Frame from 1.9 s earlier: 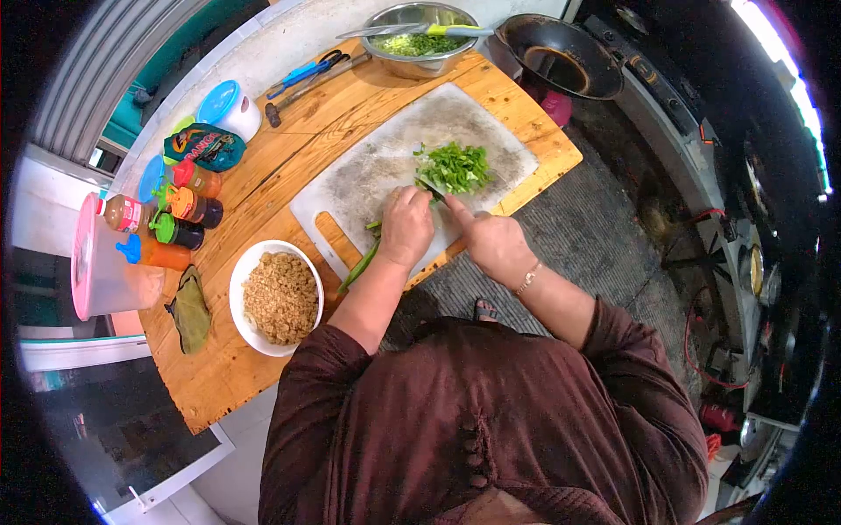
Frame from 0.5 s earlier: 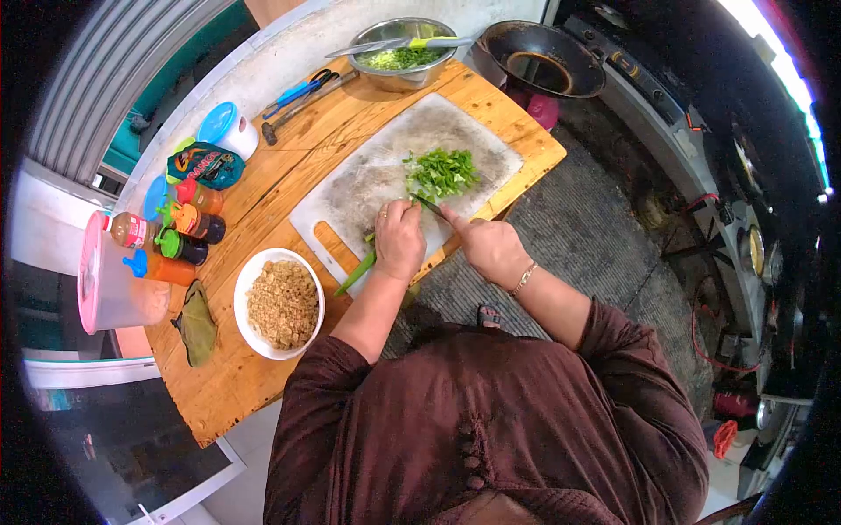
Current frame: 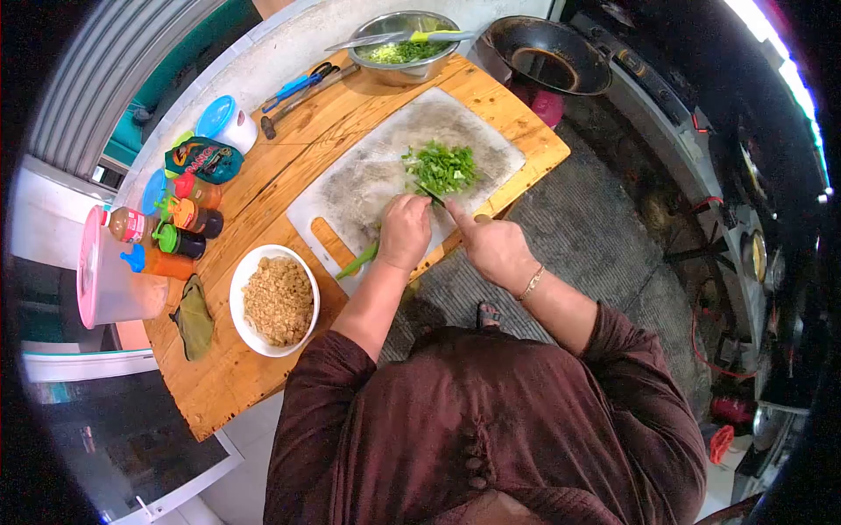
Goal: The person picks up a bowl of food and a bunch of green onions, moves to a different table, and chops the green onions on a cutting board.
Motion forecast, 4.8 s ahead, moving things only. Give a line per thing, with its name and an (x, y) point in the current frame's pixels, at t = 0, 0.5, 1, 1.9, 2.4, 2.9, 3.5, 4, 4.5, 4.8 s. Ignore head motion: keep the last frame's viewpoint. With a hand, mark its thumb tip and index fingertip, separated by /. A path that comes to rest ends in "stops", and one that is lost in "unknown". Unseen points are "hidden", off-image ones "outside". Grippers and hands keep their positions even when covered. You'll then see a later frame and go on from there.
small kitchen knife: (439, 201) (442, 204) (431, 204) (430, 199) (416, 202) (429, 187) (417, 196) (430, 191) (411, 195) (431, 205)
right hand: (472, 239)/(453, 200) (475, 242)/(456, 204) (467, 239)/(446, 203) (468, 229)/(445, 196) (451, 235)/(428, 198) (461, 221)/(445, 187) (453, 229)/(430, 195) (463, 225)/(443, 191) (451, 227)/(425, 193) (470, 234)/(447, 204)

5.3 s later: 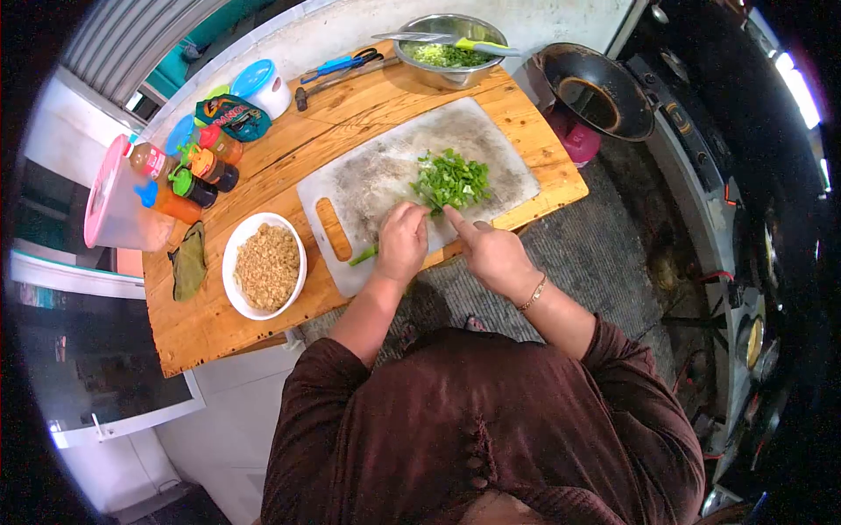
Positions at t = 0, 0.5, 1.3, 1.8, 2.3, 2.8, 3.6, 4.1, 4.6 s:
small kitchen knife: (438, 209) (427, 201) (433, 210) (432, 212) (424, 211) (424, 213) (413, 202) (418, 211) (421, 211)
bunch of green onions: (372, 251) (377, 259) (374, 262) (369, 263) (365, 265) (362, 269) (363, 258) stops
left hand: (423, 219)/(427, 211) (424, 227)/(430, 214) (419, 227)/(425, 218) (414, 228)/(418, 216) (414, 231)/(418, 221) (410, 232)/(415, 223) (413, 230)/(418, 220) (411, 230)/(415, 214) (408, 225)/(411, 218)
right hand: (467, 245)/(450, 208) (460, 239)/(441, 202) (471, 245)/(447, 209) (469, 248)/(444, 210) (465, 247)/(441, 208) (457, 249)/(438, 212) (441, 242)/(423, 202) (450, 253)/(433, 213) (438, 257)/(435, 213)

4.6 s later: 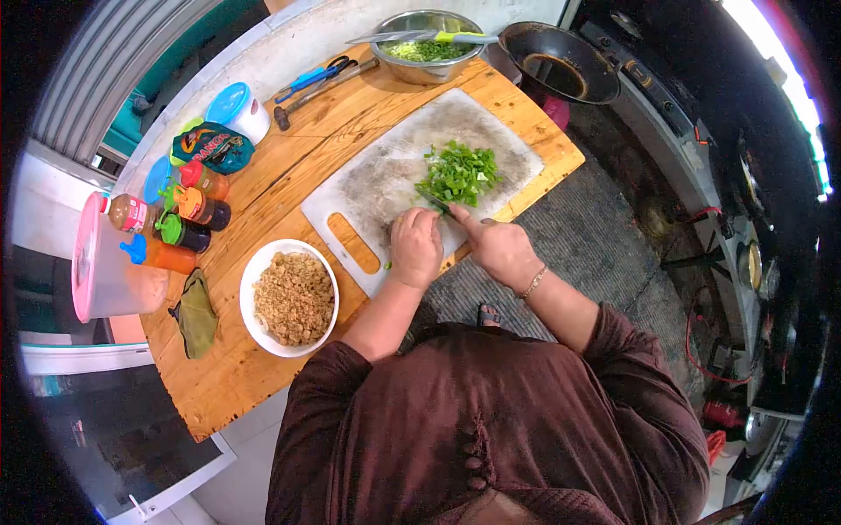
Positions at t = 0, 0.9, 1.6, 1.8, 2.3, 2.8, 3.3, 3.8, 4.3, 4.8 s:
small kitchen knife: (443, 206) (441, 215) (446, 199) (443, 203) (448, 213) (459, 211) (452, 219) (470, 214) (450, 215) (461, 218)
bunch of green onions: (389, 265) (390, 264) (438, 216) (441, 217) (447, 219) (454, 220) stops
left hand: (433, 222)/(434, 215) (436, 222)/(435, 219) (433, 225)/(435, 216) (436, 217)/(436, 209) (446, 228)/(445, 229) (450, 228)/(449, 224) (449, 235)/(448, 231) (447, 245)/(452, 232) (453, 237)/(456, 228) (453, 226)/(455, 222)
right hand: (469, 247)/(457, 204) (475, 251)/(455, 216) (479, 233)/(458, 199) (482, 240)/(458, 204) (487, 245)/(462, 210) (501, 235)/(471, 208) (493, 250)/(466, 217) (510, 241)/(481, 212) (493, 241)/(462, 214) (506, 243)/(475, 213)

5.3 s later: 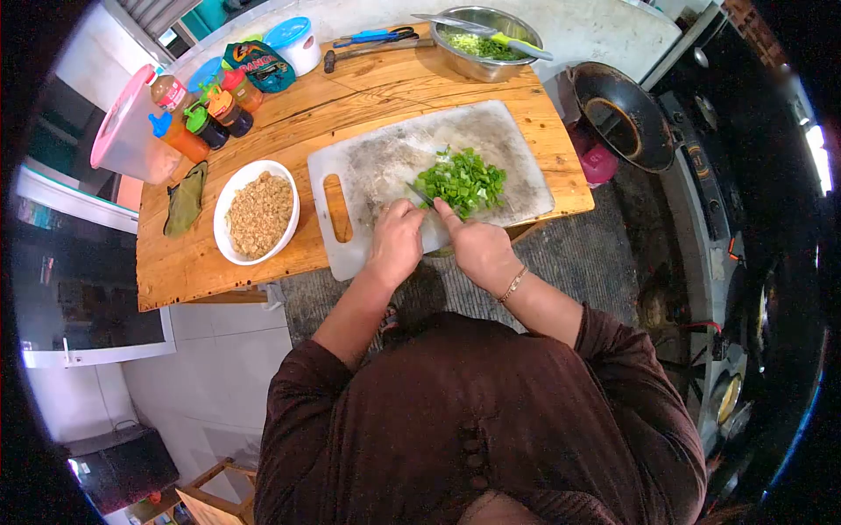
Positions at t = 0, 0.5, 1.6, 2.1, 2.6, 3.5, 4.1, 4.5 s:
small kitchen knife: (427, 199) (430, 202) (422, 199) (422, 197) (420, 201) (429, 195) (415, 201) (413, 211)
left hand: (414, 226)/(424, 215) (421, 219)/(426, 209) (412, 224)/(417, 219) (404, 228)/(410, 221) (411, 227)/(417, 216) (408, 222)/(413, 215) (400, 231)/(409, 224) (403, 225)/(407, 220)
right hand: (462, 238)/(440, 200) (463, 245)/(445, 205) (453, 238)/(433, 198) (451, 236)/(436, 196) (447, 243)/(431, 201) (448, 236)/(442, 200) (439, 245)/(429, 203) (434, 260)/(427, 218)

